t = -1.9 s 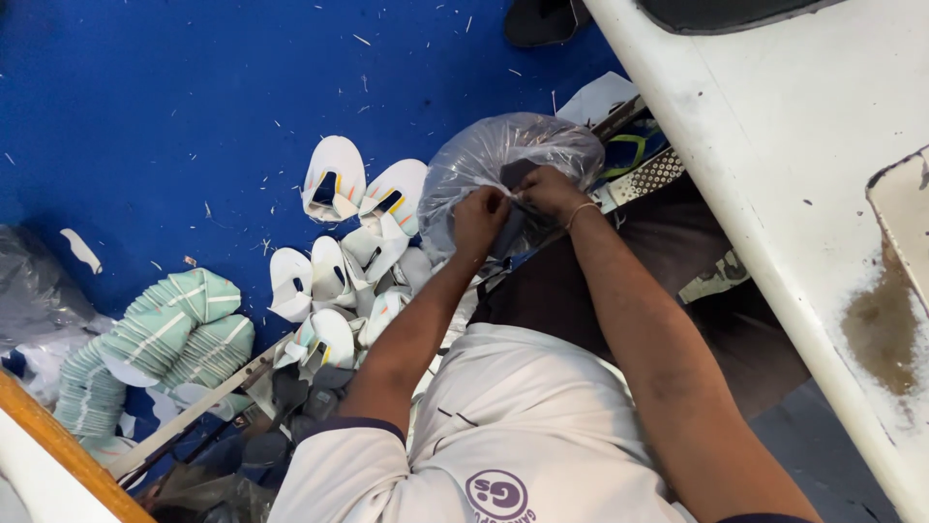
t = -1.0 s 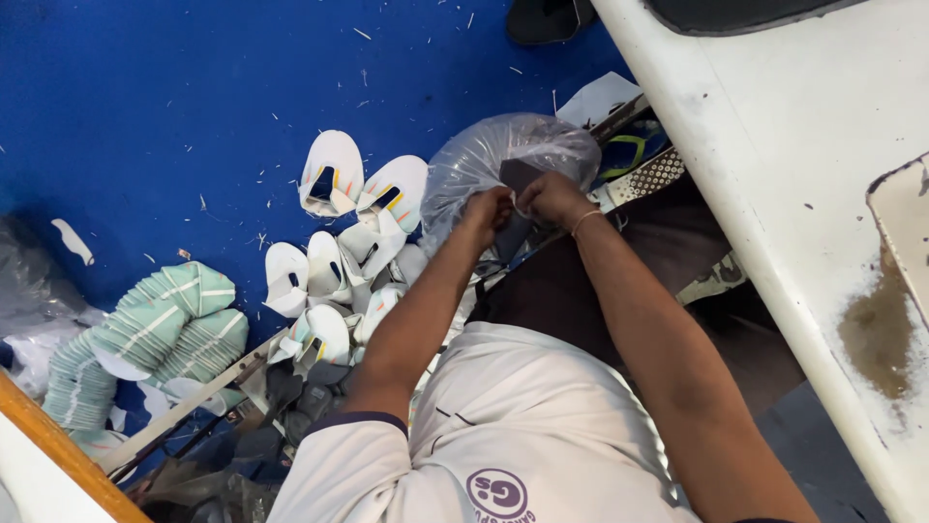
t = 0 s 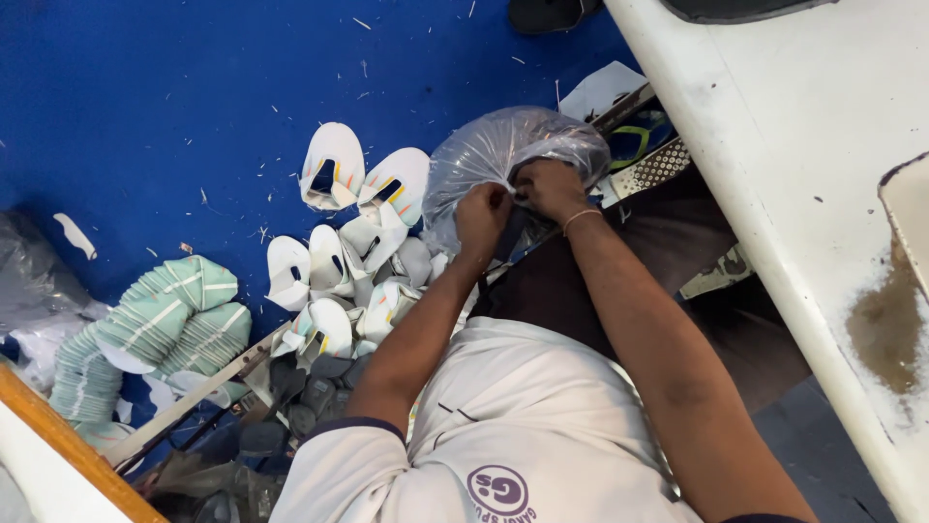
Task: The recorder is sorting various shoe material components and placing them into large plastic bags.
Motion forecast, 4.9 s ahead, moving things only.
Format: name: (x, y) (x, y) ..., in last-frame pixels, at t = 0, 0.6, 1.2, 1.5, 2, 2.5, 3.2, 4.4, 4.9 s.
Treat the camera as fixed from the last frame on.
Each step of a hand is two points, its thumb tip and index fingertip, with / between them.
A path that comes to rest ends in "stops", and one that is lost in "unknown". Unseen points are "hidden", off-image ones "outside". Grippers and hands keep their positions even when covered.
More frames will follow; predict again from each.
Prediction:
left hand: (507, 197)/(500, 192) (509, 188)/(510, 192) (509, 186)/(508, 191) (510, 189)/(509, 193) (511, 185)/(511, 188) stops
right hand: (519, 194)/(519, 185) (523, 189)/(522, 182) (515, 188)/(518, 174) (510, 197)/(517, 173) (514, 193)/(514, 169) (517, 187)/(520, 172) (514, 186)/(515, 169) (524, 186)/(532, 168) (522, 180)/(527, 164)

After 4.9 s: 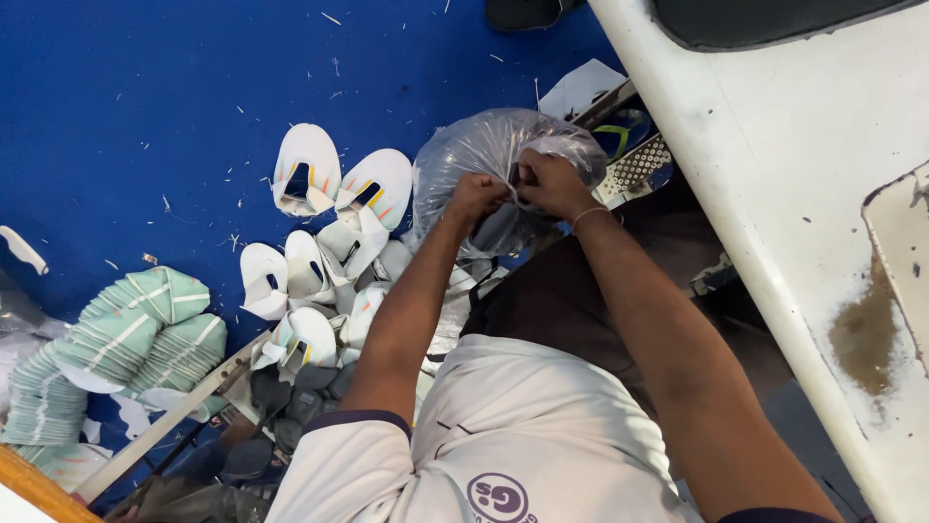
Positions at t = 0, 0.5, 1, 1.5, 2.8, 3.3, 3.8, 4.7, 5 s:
left hand: (508, 189)/(507, 194) (508, 188)/(506, 193) (514, 192)/(507, 199) (514, 195)/(512, 198) (508, 193)/(507, 197) (508, 196)/(510, 200) (503, 194)/(507, 200) (496, 199)/(492, 182) (495, 199)/(493, 193)

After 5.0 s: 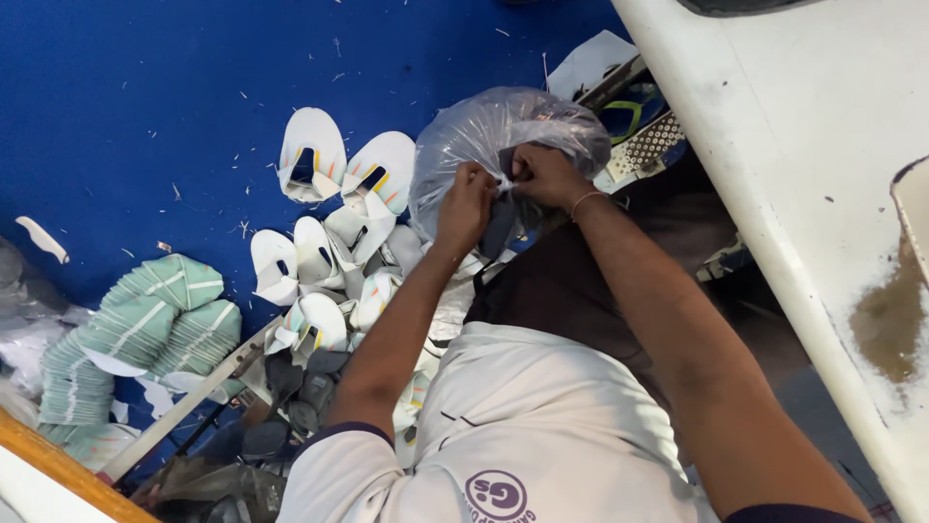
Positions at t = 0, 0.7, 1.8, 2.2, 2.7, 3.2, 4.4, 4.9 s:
left hand: (492, 189)/(491, 183) (504, 160)/(490, 161) (513, 182)/(514, 168) (502, 178)/(501, 166) (496, 175)/(500, 164) (482, 139)/(480, 128) (498, 191)/(495, 179) (508, 189)/(499, 181)
right hand: (516, 191)/(518, 173) (509, 166)/(512, 156) (525, 154)/(526, 150) (516, 185)/(517, 175) (514, 182)/(513, 174) (505, 172)/(507, 157) (515, 189)/(511, 182) (519, 194)/(510, 179)

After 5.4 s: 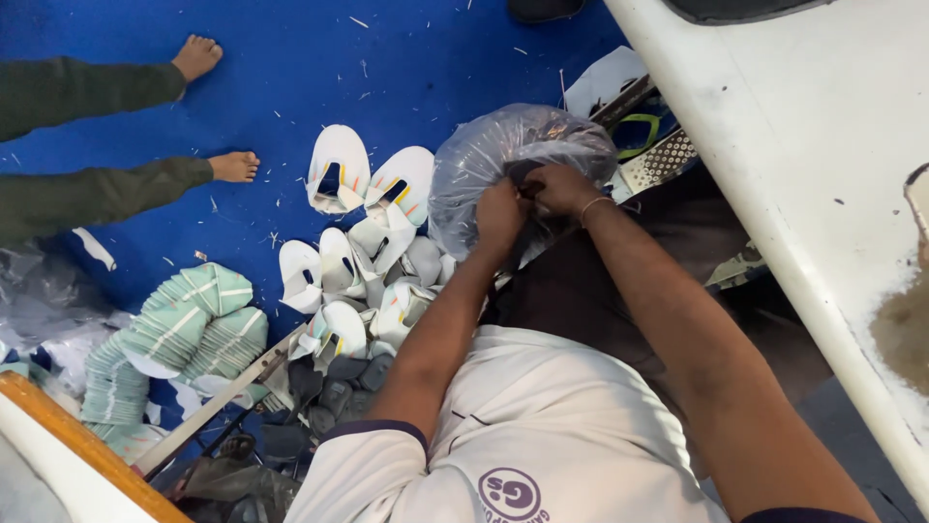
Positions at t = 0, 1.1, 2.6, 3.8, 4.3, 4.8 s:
left hand: (521, 195)/(510, 192) (507, 201)/(505, 192) (511, 205)/(499, 200) (517, 214)/(505, 209) (516, 211)/(505, 206) (504, 200)/(499, 193)
right hand: (535, 195)/(526, 183) (513, 192)/(511, 189) (513, 201)/(508, 197) (508, 205)/(505, 197) (514, 198)/(513, 188) (516, 213)/(518, 202)

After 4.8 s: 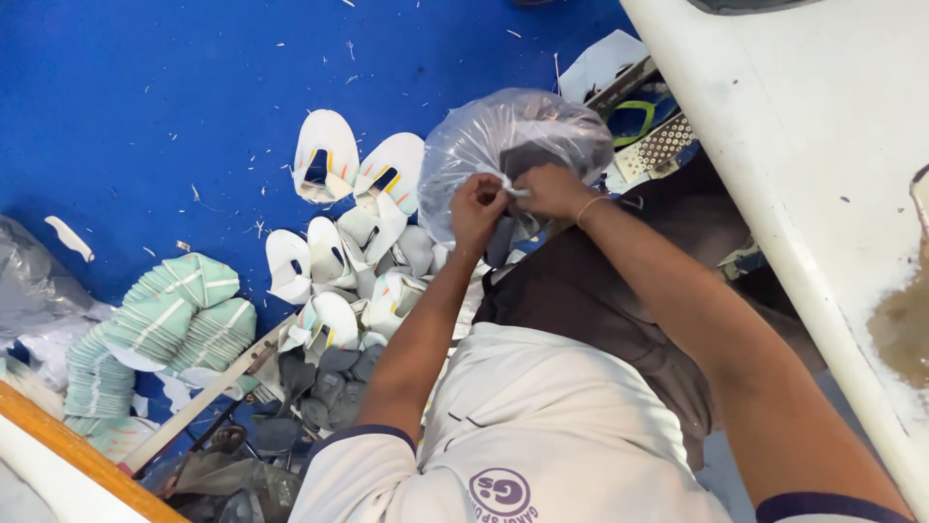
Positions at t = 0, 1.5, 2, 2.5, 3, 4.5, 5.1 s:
left hand: (505, 191)/(499, 184) (504, 191)/(502, 194) (502, 180)/(502, 187) (502, 187)/(502, 187) (500, 185)/(497, 186) (513, 185)/(509, 180) (479, 203)/(476, 156)
right hand: (517, 205)/(519, 194) (530, 203)/(526, 197) (534, 189)/(525, 185) (520, 198)/(518, 182) (522, 193)/(520, 183) (532, 185)/(523, 180) (491, 200)/(492, 188)

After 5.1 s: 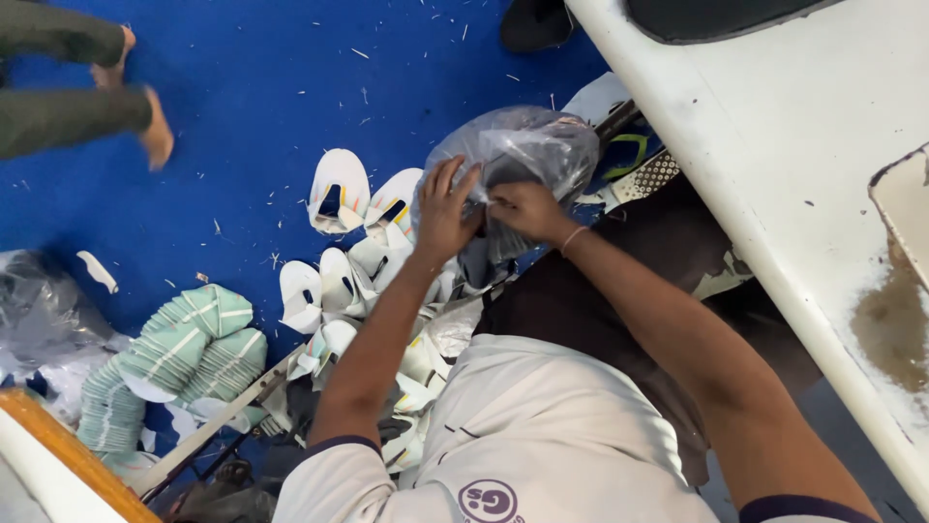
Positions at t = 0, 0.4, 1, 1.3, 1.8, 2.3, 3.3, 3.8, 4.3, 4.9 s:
clear plastic bag of dark grey shoe pieces: (507, 186) (506, 203) (622, 296) (694, 268) (719, 245) (720, 250) (683, 253) (666, 254) (702, 240) (697, 236)
left hand: (480, 213)/(476, 169) (493, 242)/(501, 210) (729, 336)/(802, 279) (855, 309)/(867, 246) (849, 350)/outside (795, 322)/(779, 298) (781, 322)/(756, 286) (767, 308)/(757, 286) (776, 283)/(801, 254) (761, 291)/(759, 267)
right hand: (491, 210)/(493, 200) (502, 274)/(527, 267) (689, 341)/(719, 324) (751, 300)/(834, 309) (852, 329)/(865, 328) (893, 298)/(900, 298) (783, 318)/(799, 302) (747, 316)/(792, 312) (771, 289)/(844, 308) (782, 292)/(842, 318)

